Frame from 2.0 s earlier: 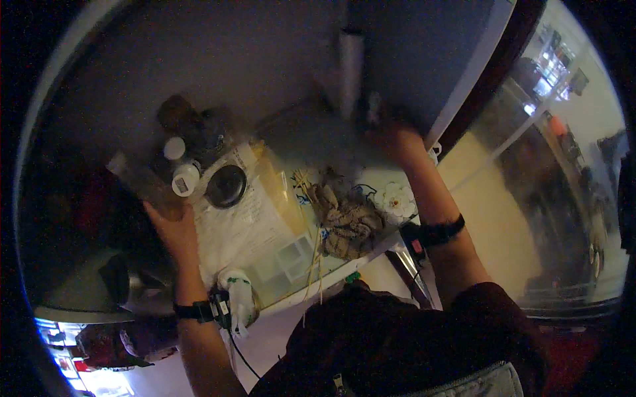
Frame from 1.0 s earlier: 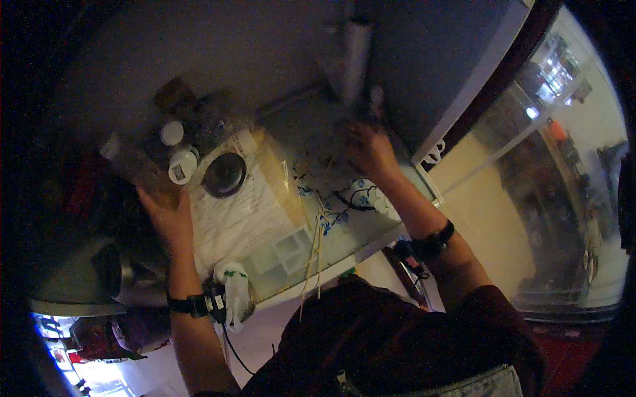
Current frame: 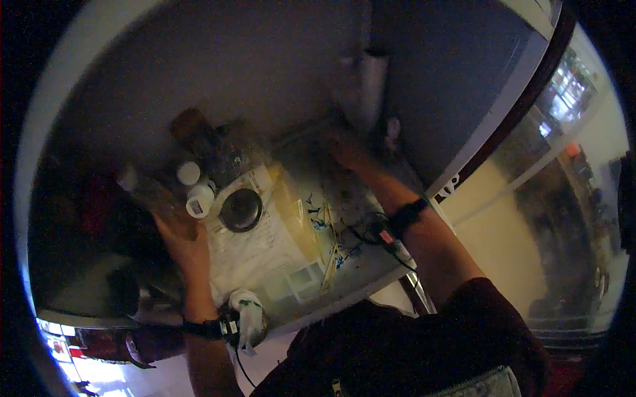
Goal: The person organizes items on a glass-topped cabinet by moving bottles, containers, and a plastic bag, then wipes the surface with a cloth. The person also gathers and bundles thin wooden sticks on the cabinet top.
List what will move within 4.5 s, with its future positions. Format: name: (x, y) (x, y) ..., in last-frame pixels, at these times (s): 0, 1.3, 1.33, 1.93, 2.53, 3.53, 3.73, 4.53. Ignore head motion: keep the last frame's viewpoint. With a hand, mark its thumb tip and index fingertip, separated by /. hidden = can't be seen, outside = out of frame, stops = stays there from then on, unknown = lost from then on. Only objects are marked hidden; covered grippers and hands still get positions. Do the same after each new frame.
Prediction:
brown patterned cloth: (336, 144) (334, 222) (333, 223) (331, 199) (329, 209) (360, 220) (360, 220) (341, 212)
clear unlabelled bottle with white cap: (154, 198) (148, 197) (148, 196) (152, 201) (149, 201) (332, 122) (301, 116) hidden
left hand: (201, 221)/(155, 209) (196, 222)/(156, 210) (195, 220)/(156, 208) (198, 218)/(154, 206) (196, 221)/(154, 208) (272, 271)/(229, 226) (279, 308)/(260, 279) (322, 312)/(318, 295)
right hand: (328, 156)/(319, 152) (330, 222)/(323, 226) (333, 224)/(326, 229) (327, 186)/(323, 188) (309, 204)/(301, 202) (309, 141)/(313, 120) (304, 116)/(311, 100) (357, 204)/(347, 186)

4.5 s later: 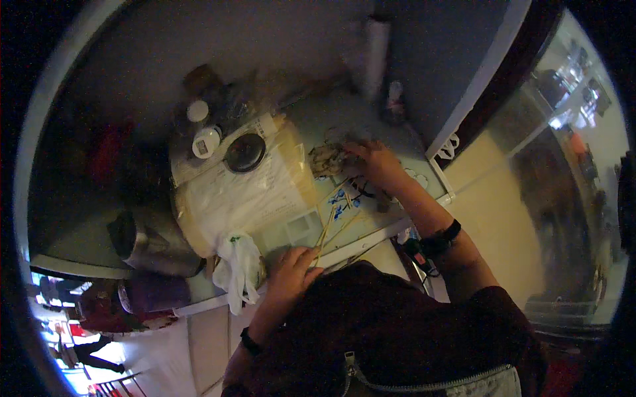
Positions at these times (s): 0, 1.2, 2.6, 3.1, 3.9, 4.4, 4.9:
brown patterned cloth: (340, 162) (345, 137) (359, 202) (352, 167) (349, 212) stops
plastic bottle with red label: (193, 121) (193, 121) (193, 121) (193, 121) (193, 121) (184, 119) (390, 79)
left hand: (318, 269)/(315, 250) (320, 253)/(317, 235) (330, 251)/(313, 218) (331, 247)/(313, 216) (293, 280)/(291, 264) (274, 268)/(275, 259) (290, 264)/(292, 254)
right hand: (358, 163)/(349, 146) (344, 134)/(336, 127) (355, 205)/(356, 190) (361, 167)/(358, 155) (323, 152)/(320, 130) (174, 124)/(170, 106) (395, 47)/(389, 27)

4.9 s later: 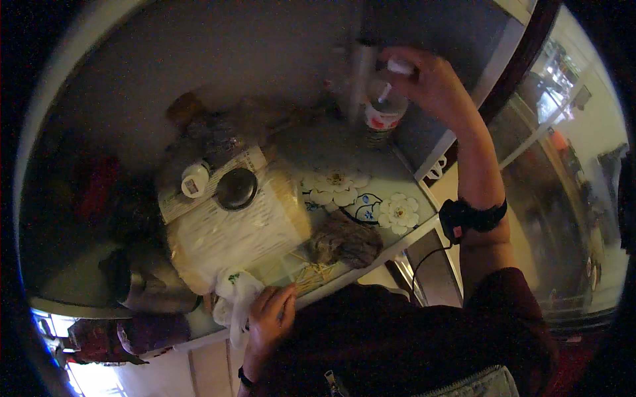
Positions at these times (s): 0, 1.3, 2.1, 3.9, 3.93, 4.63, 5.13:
plastic bottle with red label: (384, 109) (404, 138) stops
round metal lid: (237, 189) (237, 189) (406, 193) hidden hidden (403, 193) (403, 193)
clear glass container: (217, 137) (217, 137) (217, 137) (312, 152) (314, 154) (354, 23) (375, 59)
left hand: (290, 297)/(292, 287) (314, 287)/(311, 275) (309, 287)/(308, 275) (312, 280)/(301, 265) (312, 281)/(300, 265) (312, 281)/(300, 263) (315, 277)/(306, 260)
right hand: (388, 75)/(382, 54) (268, 186)/(260, 164) (403, 193)/(403, 180) (319, 174)/(319, 138) (322, 176)/(323, 140) (350, 33)/(357, 6) (286, 112)/(281, 89)

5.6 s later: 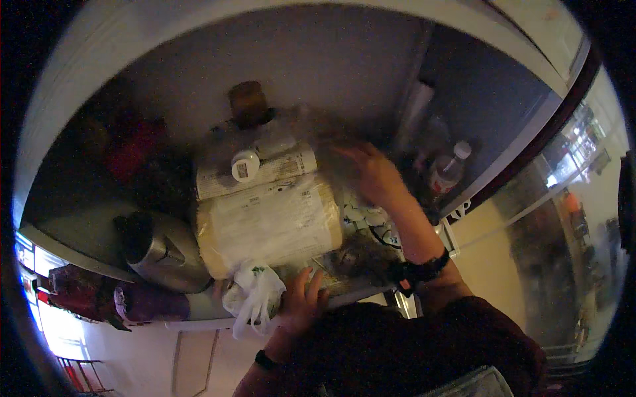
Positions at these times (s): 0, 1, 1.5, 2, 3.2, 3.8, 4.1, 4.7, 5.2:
plastic bottle with red label: hidden (403, 146) (405, 128) (398, 126) stops
small white pill bottle: (245, 166) (245, 166) (245, 166) (245, 166) (245, 166) (245, 166) (245, 166) (284, 107) (387, 135)
right hand: (356, 172)/(344, 151) (412, 143)/(418, 123) (398, 105)/(403, 83) (381, 111)/(390, 78) (366, 115)/(369, 97) (373, 114)/(376, 98) (302, 117)/(308, 94) (286, 120)/(292, 95) (386, 141)/(392, 105)

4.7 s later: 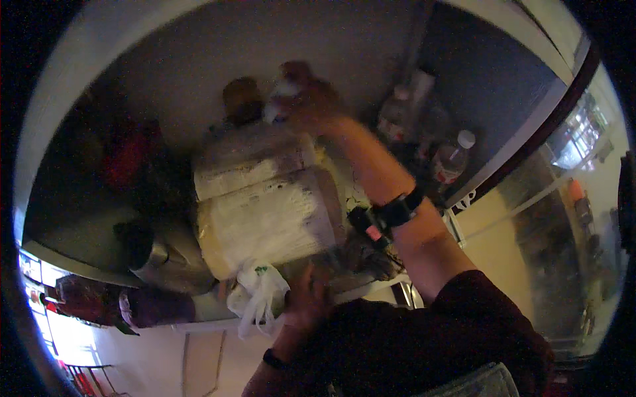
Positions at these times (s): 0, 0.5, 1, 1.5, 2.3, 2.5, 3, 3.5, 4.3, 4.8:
small white pill bottle: (280, 101) (388, 126) (403, 166) (410, 161) stops
jar with brown lid: (242, 100) (242, 100) (242, 100) (242, 100) (331, 93) (342, 115) (352, 119) (362, 123) stops
translucent plastic bag with green markings: (253, 137) (253, 137) (253, 137) (253, 137) (253, 137) (253, 137) (253, 137) (253, 137) (237, 137) (249, 131)
right hand: (283, 114)/(287, 89) (386, 132)/(391, 94) (404, 168)/(399, 146) (281, 115)/(283, 81) (321, 102)/(315, 83) (332, 112)/(327, 97) (337, 126)/(331, 114) (276, 167)/(261, 117) (260, 125)/(266, 115) (292, 143)/(287, 127)

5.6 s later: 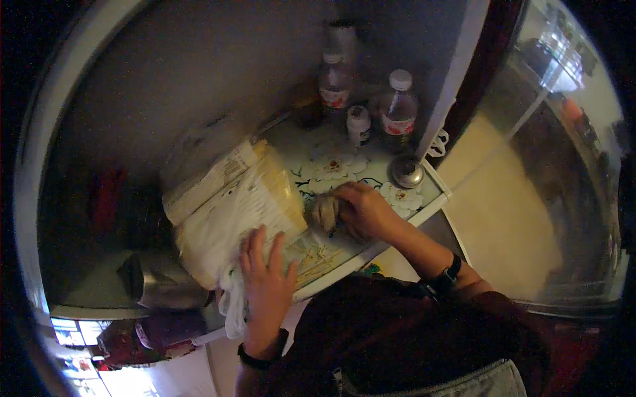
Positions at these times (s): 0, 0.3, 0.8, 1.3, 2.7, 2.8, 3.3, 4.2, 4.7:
brown patterned cloth: (336, 214) (306, 147) (309, 174) (268, 138) (347, 202) (361, 192) (339, 228) (337, 234) (352, 234)
small white plastic bag with green print: (234, 296) (234, 296) (234, 296) (234, 296) (234, 296) (234, 296) (228, 296) (280, 234) (345, 177)
left hand: (293, 267)/(280, 236) (291, 246)/(288, 198) (290, 244)/(282, 203) (285, 245)/(273, 202) (270, 290)/(252, 259) (263, 308)/(240, 281) (261, 313)/(226, 286) (303, 258)/(259, 205) (347, 204)/(316, 152)
right hand: (344, 210)/(331, 191) (306, 149)/(297, 134) (304, 174)/(302, 169) (268, 138)/(266, 130) (359, 207)/(340, 205) (377, 196)/(357, 190) (344, 233)/(325, 222) (337, 239)/(325, 217) (364, 196)/(363, 146)

